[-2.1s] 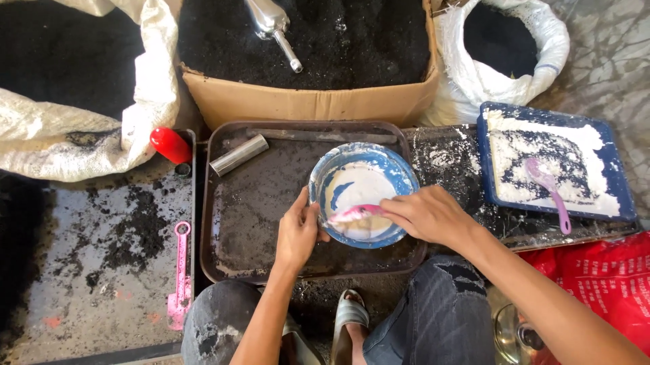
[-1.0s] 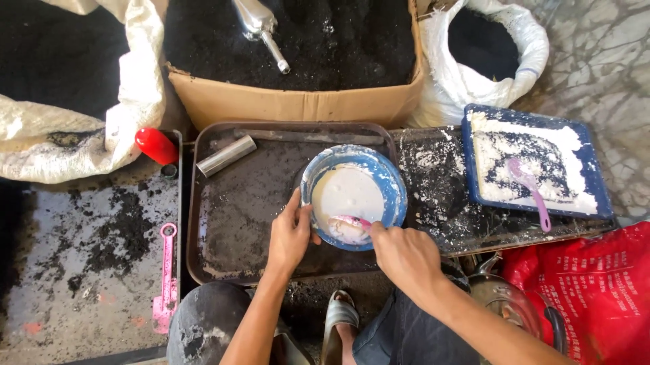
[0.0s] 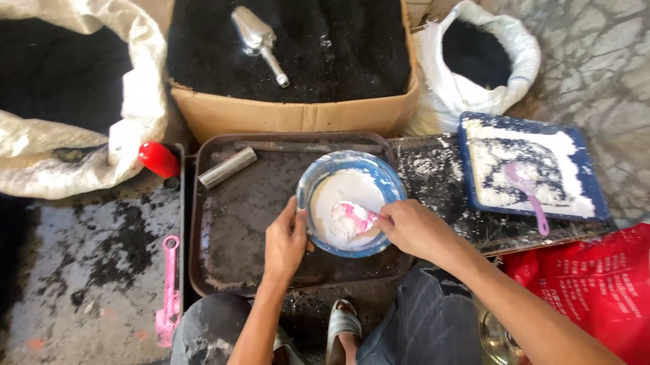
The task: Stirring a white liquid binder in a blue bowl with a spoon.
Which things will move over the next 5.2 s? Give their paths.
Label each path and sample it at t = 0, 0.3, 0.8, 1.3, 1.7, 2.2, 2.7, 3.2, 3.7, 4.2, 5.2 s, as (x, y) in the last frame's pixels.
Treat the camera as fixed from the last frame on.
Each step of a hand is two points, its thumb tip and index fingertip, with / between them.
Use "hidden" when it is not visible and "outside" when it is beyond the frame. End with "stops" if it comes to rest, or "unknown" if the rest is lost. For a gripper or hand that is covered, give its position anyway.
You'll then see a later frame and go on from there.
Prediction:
pink plastic spoon coated in white paste: (361, 217) (386, 176) (367, 184) (339, 199) (331, 215) (353, 226) (388, 195) (403, 173) (429, 153) (396, 166) (366, 196)
right hand: (381, 225)/(390, 237) (411, 190)/(412, 196) (378, 197)/(384, 202) (350, 213)/(362, 223) (343, 231)/(358, 238) (380, 237)/(383, 248) (406, 212)/(405, 221) (430, 195)/(426, 209) (451, 181)/(461, 204) (430, 189)/(430, 194) (375, 203)/(389, 206)

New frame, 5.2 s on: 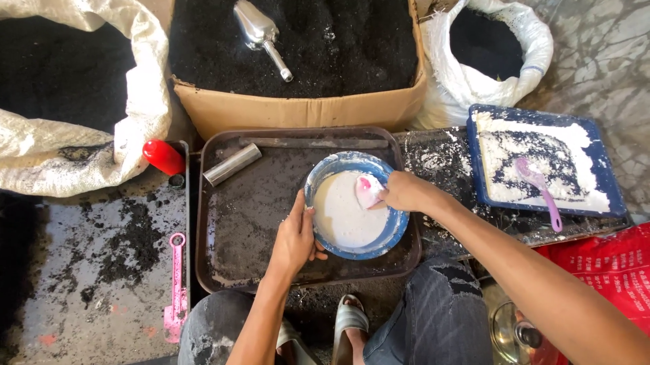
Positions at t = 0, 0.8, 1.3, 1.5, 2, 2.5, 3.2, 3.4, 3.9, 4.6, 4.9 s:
pink plastic spoon coated in white paste: (372, 192) (340, 194) (337, 224) (353, 233) (388, 187) (322, 177) (358, 194) (364, 202) (372, 220) (354, 241) (349, 243)
round blue bowl: (356, 205) (351, 203) (347, 211) (349, 209) (345, 210) (337, 209) (340, 213) stops
left hand: (309, 212)/(303, 194) (303, 205)/(298, 189) (294, 203)/(295, 197) (293, 203)/(292, 195) (293, 200)/(291, 195) (287, 204)/(285, 195) (289, 209)/(287, 199) (290, 209)/(288, 200) stops
right hand: (381, 198)/(395, 201) (355, 203)/(368, 209) (360, 223)/(351, 219) (380, 229)/(371, 226) (418, 187)/(412, 183) (351, 169)/(345, 172) (377, 177)/(379, 180) (385, 191)/(389, 190) (394, 219)/(400, 223) (370, 241)/(382, 249) (358, 243)/(368, 254)

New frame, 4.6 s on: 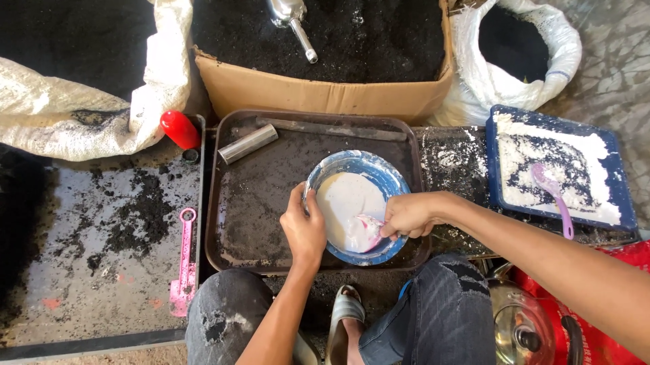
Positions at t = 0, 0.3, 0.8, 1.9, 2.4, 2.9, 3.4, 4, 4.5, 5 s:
pink plastic spoon coated in white paste: (368, 231) (362, 232) (343, 225) (381, 206) (396, 176) (375, 177) (347, 180) (351, 220) (388, 202) (383, 157)
round blue bowl: (357, 208) (358, 207) (360, 201) (362, 198) (362, 199) (360, 200) (361, 199) (357, 204) (349, 185) (352, 187)
left hand: (308, 194)/(307, 187) (308, 193)/(309, 187) (307, 191)/(309, 185) (310, 190)/(310, 182) (312, 189)/(310, 181) (310, 187)/(306, 178) (309, 185)/(305, 177) (307, 185)/(304, 178) (301, 178)/(295, 168) (307, 180)/(301, 166)
right hand: (384, 233)/(396, 241) (372, 234)/(381, 245) (353, 222)/(351, 234) (400, 221)/(401, 241) (417, 198)/(421, 188) (386, 190)/(396, 194) (360, 184)/(366, 187) (375, 217)/(365, 217) (418, 199)/(402, 190) (414, 167)/(410, 159)

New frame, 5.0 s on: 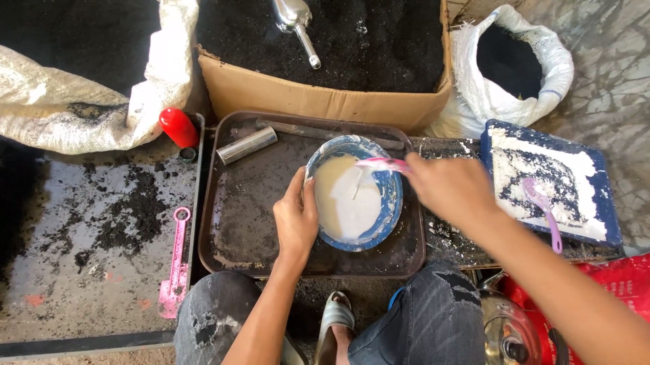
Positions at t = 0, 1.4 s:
pink plastic spoon coated in white paste: (384, 164) (375, 220)
round blue bowl: (352, 193) (356, 212)
left hand: (308, 184)/(302, 170) (309, 195)/(306, 187)
right hand: (414, 176)/(411, 168) (391, 225)/(399, 233)

